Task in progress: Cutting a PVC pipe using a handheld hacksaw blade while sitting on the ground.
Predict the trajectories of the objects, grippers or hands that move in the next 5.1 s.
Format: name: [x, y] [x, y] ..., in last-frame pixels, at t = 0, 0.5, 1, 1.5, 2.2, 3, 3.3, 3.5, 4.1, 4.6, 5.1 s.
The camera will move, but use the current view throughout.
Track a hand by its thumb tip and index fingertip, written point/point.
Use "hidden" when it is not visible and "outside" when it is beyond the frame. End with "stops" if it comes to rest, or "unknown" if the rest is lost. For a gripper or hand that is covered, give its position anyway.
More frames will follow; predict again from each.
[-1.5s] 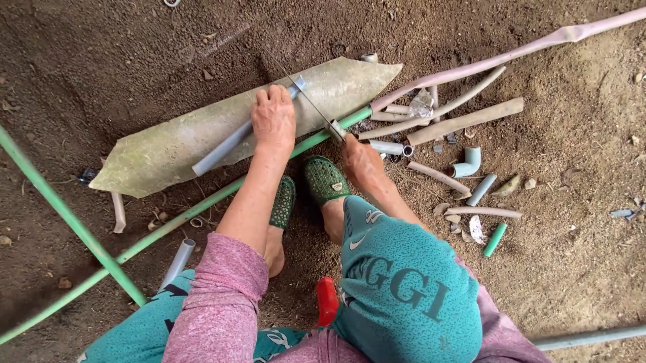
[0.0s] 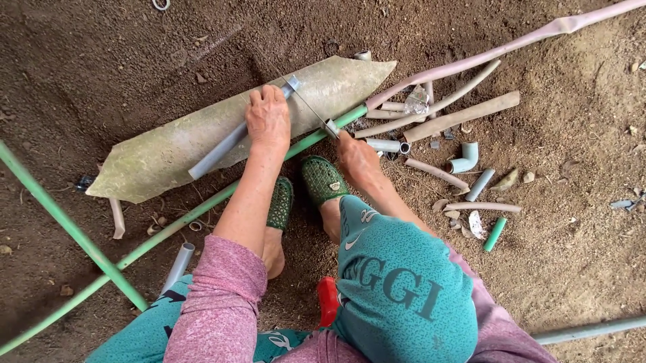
short gray PVC pipe: [245, 128] [245, 129] [245, 131] [246, 129] [246, 129] [251, 130] [260, 129] [261, 122] [257, 129] stops
left hand: [275, 102]/[272, 92] [277, 101]/[273, 92] [277, 102]/[274, 93] [278, 102]/[275, 93] [277, 102]/[275, 93] [282, 104]/[280, 94] [292, 97]/[290, 91] [293, 93]/[292, 88] [291, 97]/[289, 92] [288, 98]/[286, 92] [286, 97]/[283, 88]

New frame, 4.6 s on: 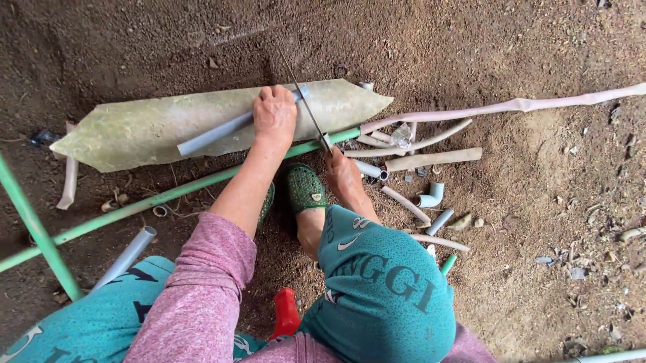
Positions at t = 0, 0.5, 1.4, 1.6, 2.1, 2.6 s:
short gray PVC pipe: [243, 121] [242, 120] [225, 100] [231, 103] [237, 119] [237, 118]
left hand: [285, 102]/[283, 96] [283, 100]/[281, 92] [272, 79]/[269, 75] [272, 85]/[276, 82] [273, 103]/[275, 93] [279, 103]/[277, 96]
right hand: [330, 155]/[329, 162] [328, 149]/[326, 157] [342, 164]/[343, 165] [340, 163]/[339, 165] [332, 162]/[326, 162] [320, 154]/[319, 148]

